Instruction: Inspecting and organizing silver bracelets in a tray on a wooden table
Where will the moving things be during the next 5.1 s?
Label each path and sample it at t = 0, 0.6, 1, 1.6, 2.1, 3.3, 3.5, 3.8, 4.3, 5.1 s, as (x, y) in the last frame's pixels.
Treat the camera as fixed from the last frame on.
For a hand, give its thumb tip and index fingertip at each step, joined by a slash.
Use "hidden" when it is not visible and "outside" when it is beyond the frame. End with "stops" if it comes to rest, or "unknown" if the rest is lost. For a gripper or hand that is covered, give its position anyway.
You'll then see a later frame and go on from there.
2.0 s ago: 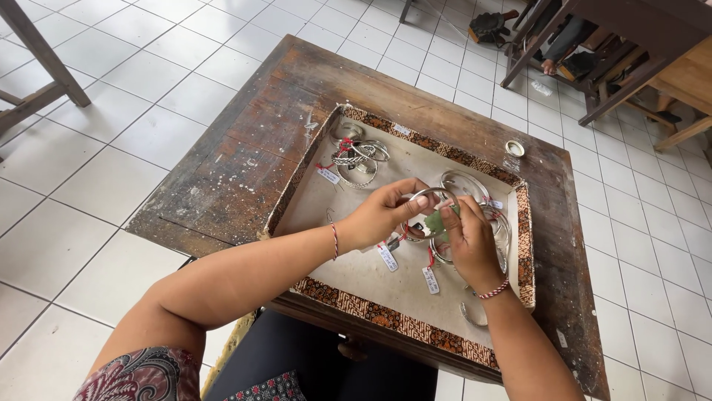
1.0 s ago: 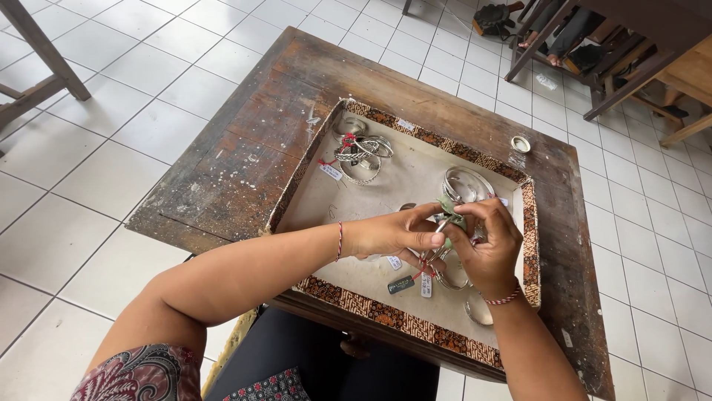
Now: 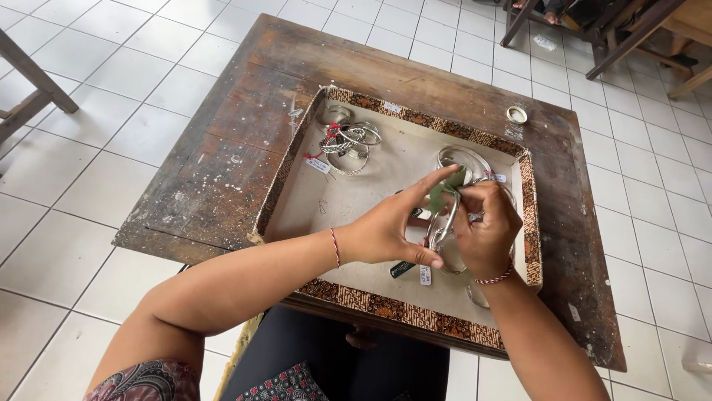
silver bangle with tags: (443, 223) (436, 217) (443, 213) (433, 233) (436, 223) (440, 229) (444, 226) (436, 222) (427, 241) (439, 225)
green polishing cloth: (445, 189) (428, 228) (425, 208) (439, 212) (433, 204) (418, 227) (420, 218) (428, 205) (438, 218) (430, 208)
left hand: (453, 277)/(458, 165) (441, 257)/(462, 192) (443, 263)/(452, 181) (439, 232)/(444, 231) (437, 257)/(442, 218) (437, 272)/(459, 201) (441, 272)/(457, 187) (435, 257)/(452, 191) (433, 218)/(438, 246) (438, 262)/(462, 209)
right hand: (450, 192)/(462, 191) (423, 205)/(430, 205) (435, 193)/(448, 201) (440, 218)/(455, 215) (444, 205)/(458, 207) (423, 207)/(429, 204) (430, 202)/(448, 205) (442, 198)/(458, 204) (428, 232)/(440, 231) (422, 208)/(427, 202)

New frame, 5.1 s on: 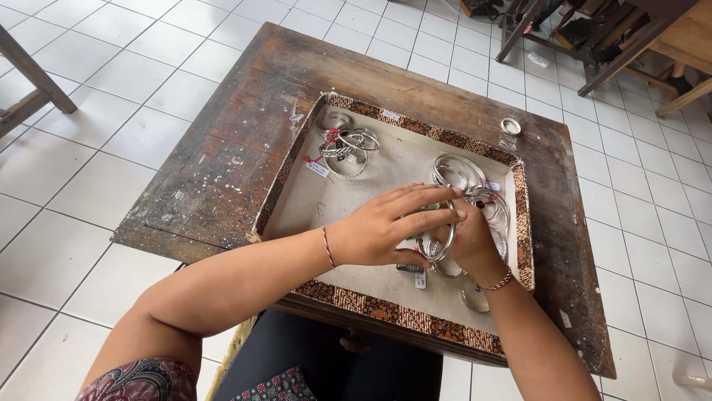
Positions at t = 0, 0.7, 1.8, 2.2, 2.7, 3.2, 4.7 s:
silver bangle with tags: (437, 231) (439, 224) (438, 236) (444, 242) (439, 231) (425, 250) (433, 233)
green polishing cloth: (428, 214) (424, 210) (423, 241) (423, 252) (429, 215) (439, 229) (438, 215)
left hand: (436, 267)/(461, 215) (439, 266)/(450, 185) (436, 270)/(458, 207) (435, 268)/(465, 230) (436, 267)/(453, 195) (422, 236)/(427, 237) (432, 249)/(447, 215)
right hand: (421, 214)/(426, 209) (435, 202)/(449, 212) (438, 208)/(443, 213) (415, 222)/(415, 233) (444, 206)/(457, 215) (426, 247)/(438, 245) (446, 222)/(457, 218)

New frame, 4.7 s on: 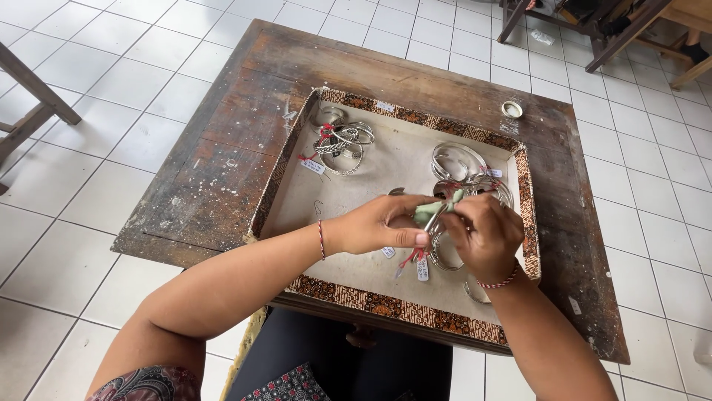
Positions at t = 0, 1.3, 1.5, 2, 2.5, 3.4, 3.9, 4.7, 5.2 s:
silver bangle with tags: (432, 226) (434, 218) (426, 232) (437, 223) (435, 231) (424, 238) (427, 221) (436, 222) (420, 241)
green polishing cloth: (436, 207) (424, 206) (432, 208) (436, 198) (433, 205) (429, 219) (425, 203) (415, 210) (426, 218)
left hand: (430, 242)/(446, 206) (437, 249)/(445, 186) (433, 219)/(432, 217) (436, 262)/(444, 189) (437, 263)/(462, 220) (431, 225)/(433, 216) (431, 241)/(440, 218) (431, 257)/(446, 184) (424, 224)/(434, 220)
right hand: (444, 214)/(456, 209) (440, 194)/(448, 201) (438, 213)/(450, 208) (440, 196)/(452, 199) (422, 228)/(424, 243) (438, 228)/(442, 224) (442, 204)/(452, 203) (425, 200)/(440, 209) (427, 233)/(439, 223)

